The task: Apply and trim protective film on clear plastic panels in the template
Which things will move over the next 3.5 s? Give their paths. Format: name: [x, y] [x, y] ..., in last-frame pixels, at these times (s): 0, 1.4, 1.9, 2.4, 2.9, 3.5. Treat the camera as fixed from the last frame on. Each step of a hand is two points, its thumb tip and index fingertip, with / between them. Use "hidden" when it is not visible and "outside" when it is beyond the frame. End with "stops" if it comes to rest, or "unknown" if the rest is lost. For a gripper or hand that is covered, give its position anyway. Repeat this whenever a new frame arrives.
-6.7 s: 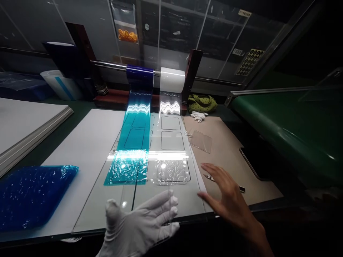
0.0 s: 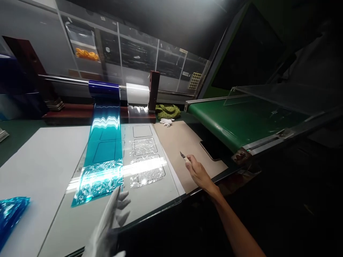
craft knife: [186, 159] [151, 227] [159, 227] [170, 201] [188, 161] [187, 162]
clear plastic panel: [115, 214] [133, 236] [138, 233] [132, 224] [95, 239] [122, 196]
left hand: [130, 234]/[118, 191] outside/[139, 194] [142, 252]/[138, 190] [134, 232]/[123, 187] [107, 235]/[124, 214] [132, 187]/[89, 170]
right hand: [185, 163]/[183, 161] outside/[159, 243] outside/[166, 239] [165, 198]/[161, 197] [188, 162]/[186, 153] [133, 215]/[139, 168]

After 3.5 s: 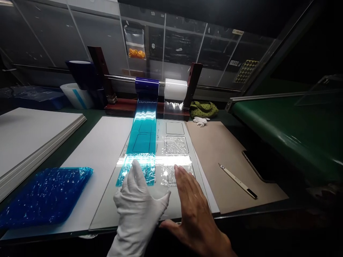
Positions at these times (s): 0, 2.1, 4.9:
craft knife: [237, 181] hidden [196, 153]
clear plastic panel: [158, 196] [173, 127] [173, 127]
right hand: [164, 217]/[176, 171] [188, 142]/[182, 130] [186, 153]/[183, 153]

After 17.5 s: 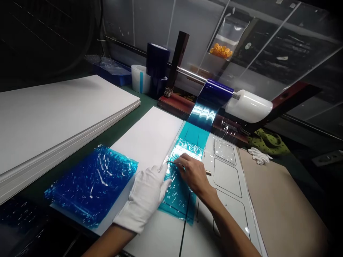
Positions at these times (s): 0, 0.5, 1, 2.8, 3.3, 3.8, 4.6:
craft knife: [188, 168] [225, 185] [212, 196] hidden hidden outside [260, 179]
film-covered plastic panel: [178, 193] [178, 193] [178, 193] [103, 171] [107, 175] [107, 175] hidden
left hand: [167, 178]/[167, 165] [169, 178]/[169, 165] [184, 227]/[172, 179] [77, 166]/[81, 158] [89, 170]/[80, 145] [108, 186]/[107, 158] [235, 172]/[234, 151]
right hand: [180, 163]/[175, 165] [212, 178]/[208, 182] [209, 194]/[205, 195] unknown

